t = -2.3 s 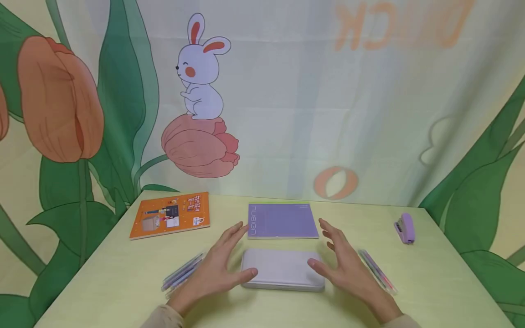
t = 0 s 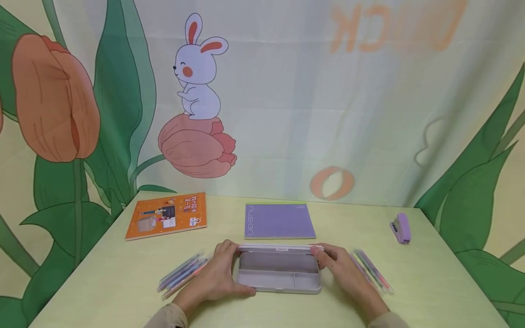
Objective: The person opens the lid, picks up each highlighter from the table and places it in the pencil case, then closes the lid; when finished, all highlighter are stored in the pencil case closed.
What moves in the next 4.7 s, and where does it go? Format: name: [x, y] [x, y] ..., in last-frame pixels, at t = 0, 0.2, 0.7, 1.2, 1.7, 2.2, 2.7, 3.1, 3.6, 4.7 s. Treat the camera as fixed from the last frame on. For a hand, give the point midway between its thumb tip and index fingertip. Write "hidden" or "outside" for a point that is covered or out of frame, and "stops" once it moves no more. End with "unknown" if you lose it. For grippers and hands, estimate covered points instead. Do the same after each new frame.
pale lavender pencil case: [280, 270] [280, 267] [280, 260] stops
pink highlighter: [372, 271] [372, 271] [372, 271] [372, 271] [372, 271] [372, 271] [372, 271] [372, 270] [378, 263] [313, 243]
right hand: [307, 241] [311, 239] [312, 239] [311, 245] [330, 230] [363, 236] [363, 251] [364, 256] [365, 252] [302, 236]

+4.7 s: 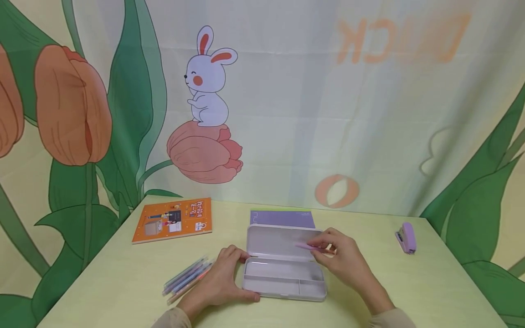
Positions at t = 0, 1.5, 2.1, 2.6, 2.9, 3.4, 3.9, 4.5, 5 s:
pink highlighter: [317, 250] [282, 264] stops
green highlighter: [378, 280] [378, 280] [378, 280] [378, 280] [378, 280] [376, 278] [378, 275] [366, 261] [341, 252]
right hand: [307, 243] [302, 241] [336, 232] [358, 240] [362, 252] [364, 264] [366, 262] [353, 251] [329, 242]

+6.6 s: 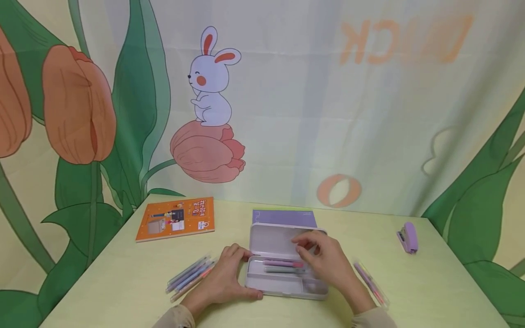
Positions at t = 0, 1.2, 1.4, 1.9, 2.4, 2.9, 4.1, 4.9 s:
yellow highlighter: [374, 282] [374, 282] [374, 282] [374, 282] [374, 280] [378, 269] [295, 256] [287, 272]
right hand: [292, 240] [351, 235] [357, 241] [361, 260] [362, 265] [364, 255] [288, 248] [297, 243]

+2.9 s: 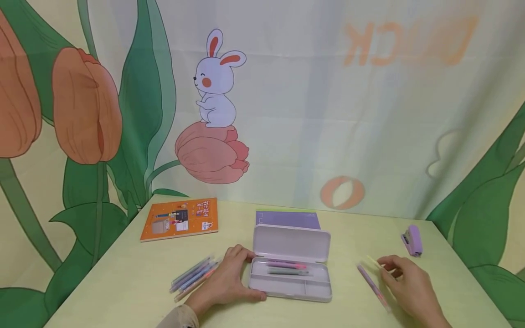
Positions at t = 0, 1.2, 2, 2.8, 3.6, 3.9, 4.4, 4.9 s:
yellow highlighter: [382, 272] [299, 257] [291, 273] stops
purple and coral highlighter: [374, 288] [374, 288] [374, 288] [374, 288] [374, 288] [372, 283] [373, 283] [352, 271]
right hand: [368, 258] [292, 250] [301, 244] [345, 235] [358, 261] [358, 270] [359, 269] [340, 261]

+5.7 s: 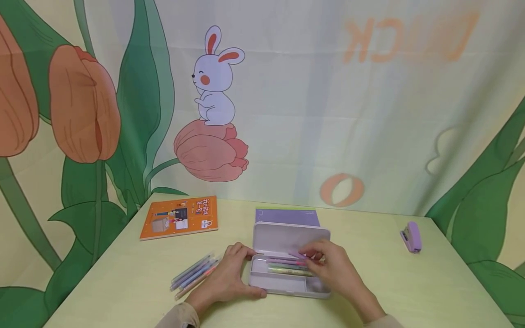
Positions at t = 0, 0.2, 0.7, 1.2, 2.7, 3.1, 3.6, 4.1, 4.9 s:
purple and coral highlighter: [307, 259] [297, 261] [291, 272] stops
gray-green highlighter: [191, 268] [191, 268] [191, 268] [191, 268] [191, 268] [191, 268] [191, 268] [190, 269] [182, 257]
right hand: [300, 251] [291, 254] [291, 254] [312, 249] [319, 268] stops

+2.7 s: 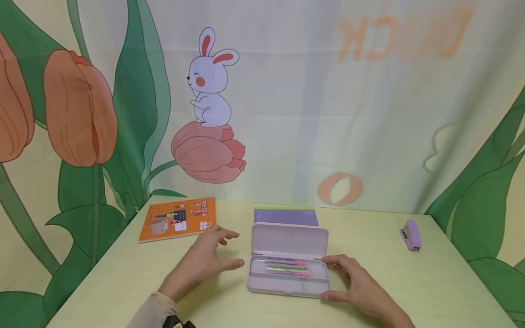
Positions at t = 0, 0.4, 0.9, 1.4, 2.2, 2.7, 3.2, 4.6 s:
gray-green highlighter: [189, 270] [189, 270] [189, 270] [189, 271] [180, 258] [209, 250] [252, 253] [285, 263]
left hand: [244, 242] [211, 235] [206, 250] [204, 253] [200, 245] [228, 242] [265, 246] [283, 237]

